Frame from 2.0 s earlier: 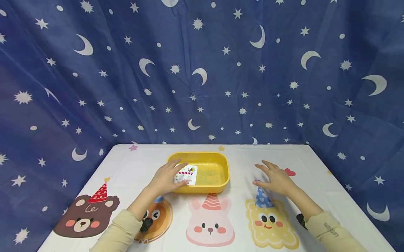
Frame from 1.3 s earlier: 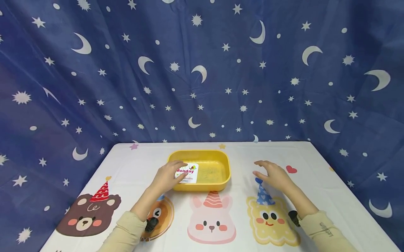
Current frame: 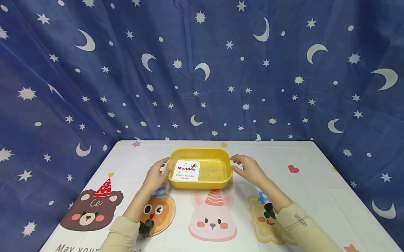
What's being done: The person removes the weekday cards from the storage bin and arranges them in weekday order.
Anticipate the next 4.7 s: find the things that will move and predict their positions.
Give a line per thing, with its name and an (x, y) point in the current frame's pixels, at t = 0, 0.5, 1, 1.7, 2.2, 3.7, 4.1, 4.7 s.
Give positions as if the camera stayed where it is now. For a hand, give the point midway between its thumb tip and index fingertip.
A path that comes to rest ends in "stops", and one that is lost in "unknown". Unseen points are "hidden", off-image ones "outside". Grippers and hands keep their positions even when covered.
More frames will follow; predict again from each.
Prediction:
right hand: (230, 164) (216, 159) (207, 156) (198, 154) (197, 158) (197, 165) (193, 166) (199, 165)

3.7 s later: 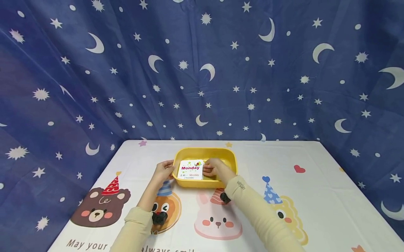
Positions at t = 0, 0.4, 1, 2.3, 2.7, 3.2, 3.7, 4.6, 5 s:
white Monday card: (191, 169) (190, 168) (196, 166) (202, 160) (209, 162) (218, 165) (234, 169) (257, 170) (256, 167)
right hand: (202, 164) (198, 166) (204, 164) (210, 158) (217, 158) (227, 161) (243, 166) (264, 168) (265, 165)

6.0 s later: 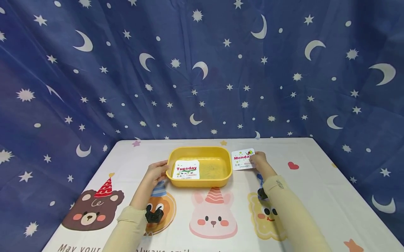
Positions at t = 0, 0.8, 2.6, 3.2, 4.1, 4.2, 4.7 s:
right hand: (250, 156) (252, 160) (250, 154) (237, 153) (211, 158) (210, 159) (203, 163)

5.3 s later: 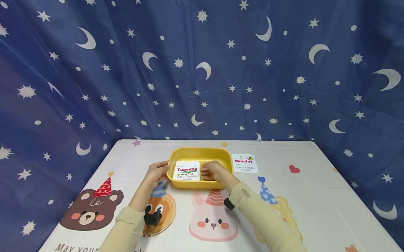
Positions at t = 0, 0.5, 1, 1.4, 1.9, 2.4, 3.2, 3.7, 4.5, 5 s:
white Tuesday card: (187, 171) (186, 170) (185, 170) (185, 169) (188, 167) (190, 164) (198, 167) (216, 169) (248, 173) (264, 168)

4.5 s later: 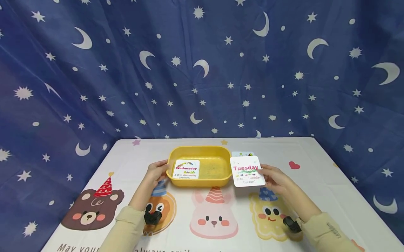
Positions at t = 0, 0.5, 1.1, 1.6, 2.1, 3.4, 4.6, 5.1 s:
white Tuesday card: (247, 171) (263, 166) (270, 161) stops
right hand: (256, 168) (273, 165) (279, 161) stops

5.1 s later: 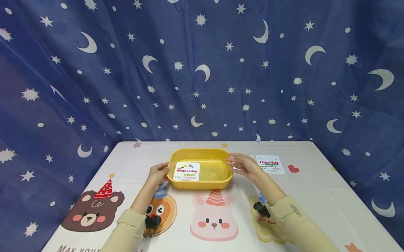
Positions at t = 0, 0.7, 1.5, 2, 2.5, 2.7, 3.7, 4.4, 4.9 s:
white Wednesday card: (187, 172) (187, 172) (187, 172) (186, 171) (186, 170) (185, 170) (191, 169) (193, 168) (196, 163)
right hand: (231, 156) (213, 161) (201, 167) (200, 166) (198, 165) (195, 167) (200, 167) (201, 165) (205, 161)

